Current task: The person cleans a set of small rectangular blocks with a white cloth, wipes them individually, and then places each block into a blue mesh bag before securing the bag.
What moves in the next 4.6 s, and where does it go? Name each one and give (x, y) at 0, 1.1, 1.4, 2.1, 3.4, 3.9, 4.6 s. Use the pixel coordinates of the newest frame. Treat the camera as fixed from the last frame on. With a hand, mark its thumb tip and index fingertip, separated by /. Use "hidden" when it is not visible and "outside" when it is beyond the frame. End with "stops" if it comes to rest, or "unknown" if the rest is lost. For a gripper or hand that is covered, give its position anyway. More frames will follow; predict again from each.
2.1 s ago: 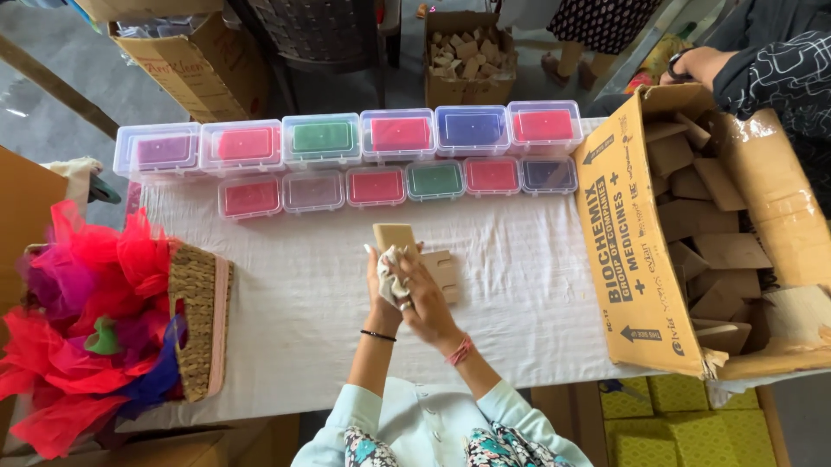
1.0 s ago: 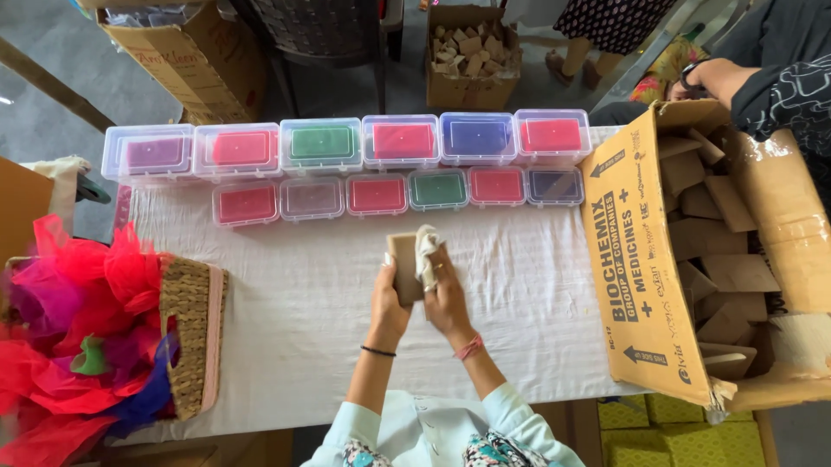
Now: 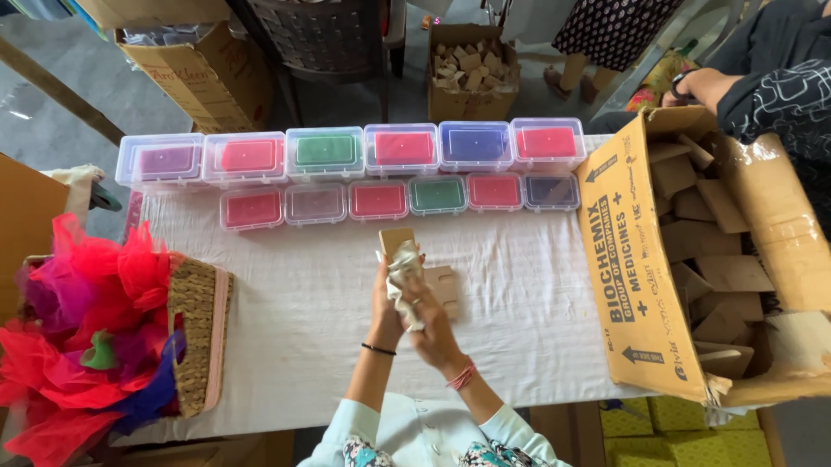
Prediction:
white cloth: (404, 279) (420, 264) (425, 271) (431, 246) (408, 277) (418, 269) (428, 249)
tan notched wooden block: (397, 250) (405, 264) (404, 258) (419, 293) (402, 262) (401, 264) (423, 291)
left hand: (384, 262)/(410, 252) (389, 262)/(415, 252) (383, 258)/(409, 248) (403, 270)/(426, 270) (393, 265)/(419, 258) (393, 269)/(416, 266) (407, 274)/(425, 264)
right hand: (407, 304)/(398, 275) (432, 301)/(411, 275) (439, 306)/(416, 277) (420, 278)/(421, 245) (417, 311)/(403, 279) (421, 311)/(404, 280) (431, 276)/(432, 248)

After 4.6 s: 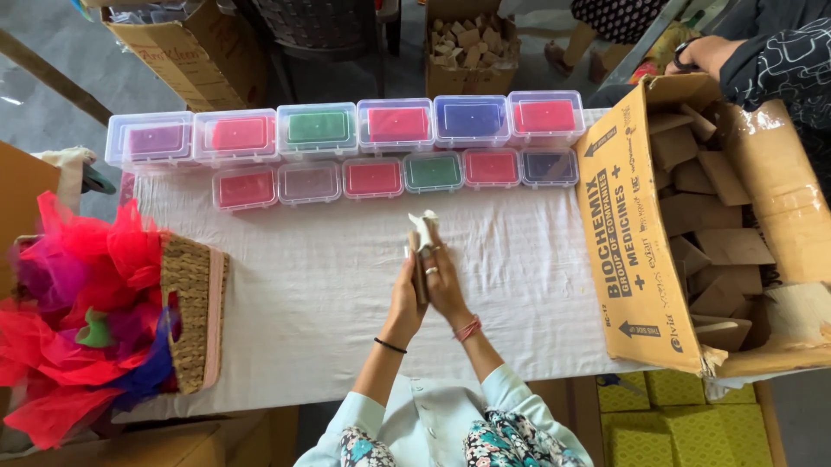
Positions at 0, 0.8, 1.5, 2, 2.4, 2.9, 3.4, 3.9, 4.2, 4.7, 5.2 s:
white cloth: (423, 230) (419, 233) (408, 270) (394, 260) (405, 253) (418, 228) (446, 233) (401, 260) (406, 239) (419, 262) (417, 248)
tan notched wooden block: (419, 272) (406, 269) (386, 246) (391, 249) (399, 245) (410, 279) (425, 264) (398, 230) (395, 237) (389, 248) (400, 251)
left hand: (403, 256)/(421, 247) (380, 249)/(413, 239) (379, 249)/(373, 233) (385, 256)/(405, 245) (388, 255)/(410, 244) (412, 263)/(422, 255) (412, 256)/(414, 243) (378, 229)/(412, 222) (385, 237)/(422, 227) (369, 243)/(403, 229) (388, 248)/(411, 237)
right hand: (426, 256)/(427, 228) (414, 261)/(413, 224) (414, 277)/(410, 253) (400, 285)/(389, 256) (402, 282)/(402, 247) (418, 239)/(422, 226) (468, 228)/(450, 222) (403, 286)/(401, 253) (408, 267)/(401, 232) (428, 292)/(406, 268) (420, 267)/(413, 238)

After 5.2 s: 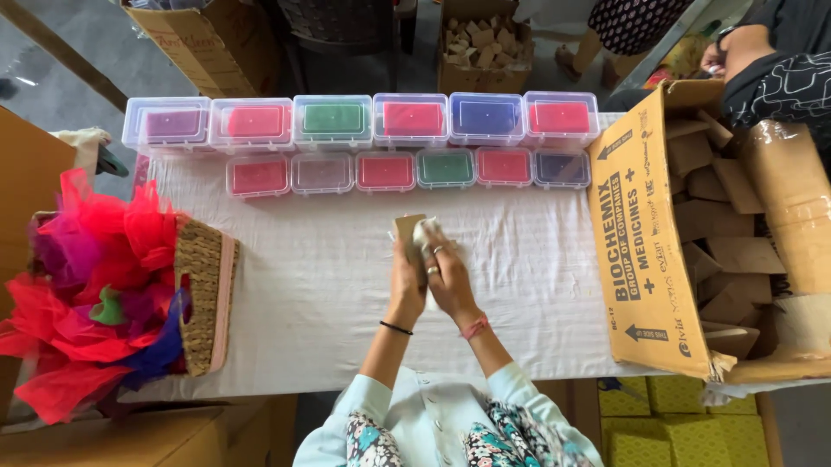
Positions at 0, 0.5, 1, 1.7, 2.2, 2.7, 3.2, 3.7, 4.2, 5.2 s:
white cloth: (426, 237) (417, 245) (429, 232) (484, 247) (444, 246) (433, 247) (418, 246) (415, 242) (421, 232) (437, 237)
tan notched wooden block: (409, 240) (399, 234) (388, 245) (372, 261) stops
tan notched wooden block: (450, 260) (450, 260) (450, 260) (450, 260) (438, 250) (430, 224) (438, 222) (434, 221) hidden hidden
left hand: (396, 237)/(419, 226) (386, 238)/(408, 245) (423, 241)/(418, 222) (358, 255)/(354, 255) (413, 248)/(416, 240) (410, 235)/(433, 233) (405, 236)/(429, 229) (400, 243)/(421, 237) (397, 241)/(418, 234) (419, 245)/(432, 236)
right hand: (428, 257)/(422, 228) (428, 262)/(420, 230) (440, 239)/(426, 229) (469, 257)/(469, 258) (433, 267)/(436, 265) (423, 264)/(415, 253) (417, 267)/(420, 230) (417, 262)/(416, 226) (423, 250)/(424, 220) (429, 252)/(422, 225)

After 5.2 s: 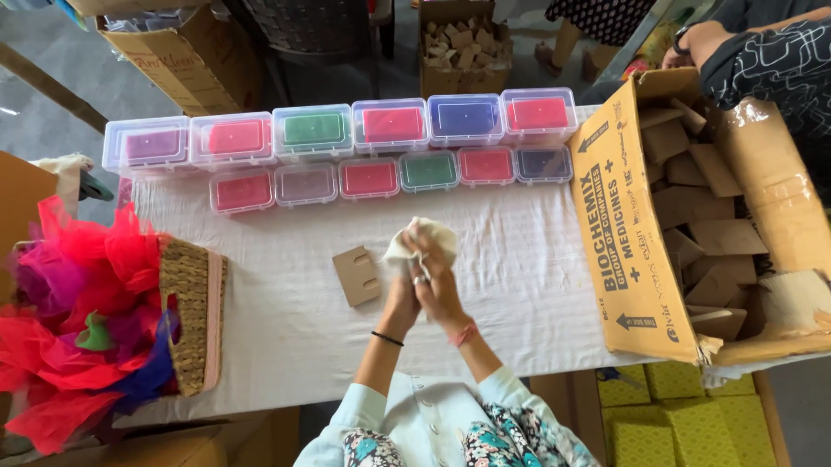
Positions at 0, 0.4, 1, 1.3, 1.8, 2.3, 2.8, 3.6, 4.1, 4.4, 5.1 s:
white cloth: (421, 243) (418, 238) (403, 238) (442, 218) (407, 251) (424, 238) (401, 237) (424, 227) (408, 245) (413, 237) (418, 238)
tan notched wooden block: hidden hidden hidden (427, 270) (401, 234) (426, 258) (404, 233) (423, 266) (421, 265) stops
left hand: (406, 252)/(418, 242) (398, 251)/(415, 243) (393, 247)/(411, 236) (417, 250)/(424, 244) (392, 244)/(379, 229) (414, 252)/(408, 236) (402, 242)/(411, 231) (413, 251)/(428, 258) (412, 257)/(409, 241) (405, 240)/(418, 229) (406, 244)/(429, 238)
right hand: (413, 257)/(405, 231) (419, 260)/(409, 222) (407, 251)/(407, 216) (444, 231)/(443, 222) (426, 266)/(425, 241) (441, 243)/(443, 223) (421, 267)/(415, 239) (440, 243)/(438, 220) (421, 264)/(420, 237) (423, 268)/(421, 237) (427, 267)/(426, 238)

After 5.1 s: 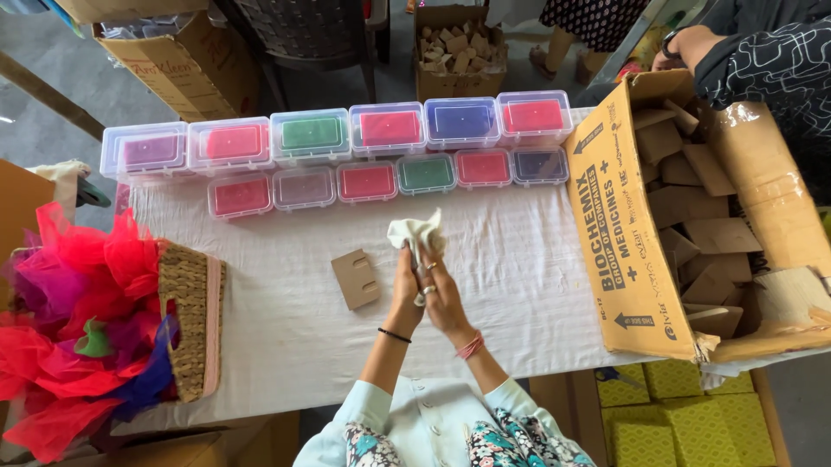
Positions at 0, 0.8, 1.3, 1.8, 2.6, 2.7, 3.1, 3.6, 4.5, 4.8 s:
white cloth: (417, 239) (433, 270) (420, 275) (424, 272) (416, 252) (412, 255) (419, 249) (408, 258) (421, 274) (423, 254)
tan notched wooden block: (417, 263) (428, 254) (414, 253) (408, 249) (399, 244) (395, 242) (408, 247) (393, 239) (411, 251) (408, 263)
left hand: (405, 245)/(428, 239) (413, 255)/(425, 254) (401, 255)/(415, 251) (428, 258)/(412, 232) (388, 244)/(409, 237) (383, 243)/(405, 235) (397, 249)/(415, 239) (383, 246)/(406, 239) (412, 255)/(402, 238) (403, 255)/(422, 248)
right hand: (427, 268)/(425, 239) (433, 275)/(435, 251) (435, 268)/(429, 241) (439, 265)/(432, 241) (422, 259)/(419, 235) (416, 271)/(412, 248) (428, 264)/(424, 236) (416, 283)/(404, 261) (432, 266)/(425, 252) (423, 279)/(419, 258)

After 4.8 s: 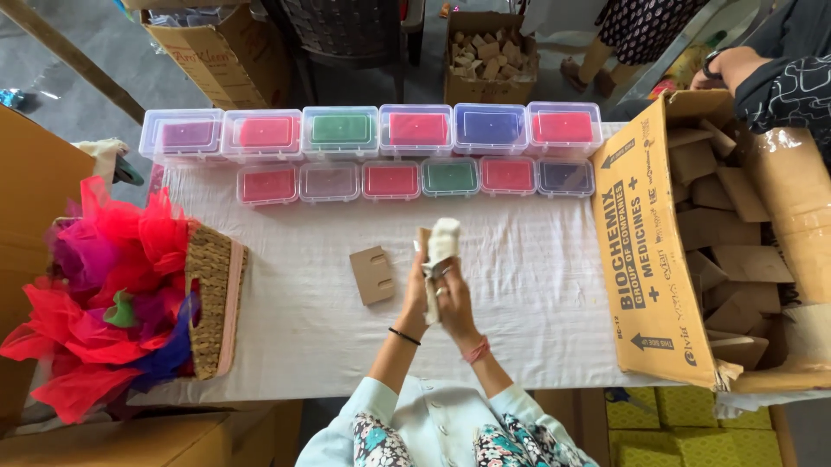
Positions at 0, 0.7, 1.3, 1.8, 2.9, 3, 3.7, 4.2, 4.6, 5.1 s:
white cloth: (441, 249) (474, 270) (482, 286) (481, 286) (482, 289) (479, 291) (471, 302) stops
tan notched wooden block: (373, 275) (373, 275) (373, 275) (373, 275) (373, 275) (373, 275) (373, 275) (374, 258) (381, 263) (381, 261)
tan notched wooden block: (425, 257) (434, 253) (372, 277) (373, 263) (346, 221) (346, 221) (361, 256) (367, 260) stops
left hand: (421, 249)/(440, 243) (411, 244)/(423, 251) (391, 275)/(348, 268) (357, 265)/(383, 247) (645, 422)/(725, 262) outside/(704, 371) (372, 299)/(362, 233) (383, 293)/(363, 236) (381, 298)/(365, 238) (387, 290)/(366, 234)
right hand: (439, 274)/(436, 253) (489, 263)/(490, 249) (490, 276)/(493, 265) (489, 275)/(493, 265) (492, 280)/(497, 268) (488, 283)/(493, 270) (472, 317)/(481, 297) (467, 318)/(477, 297) (471, 323)/(477, 301) (475, 315)/(481, 298)

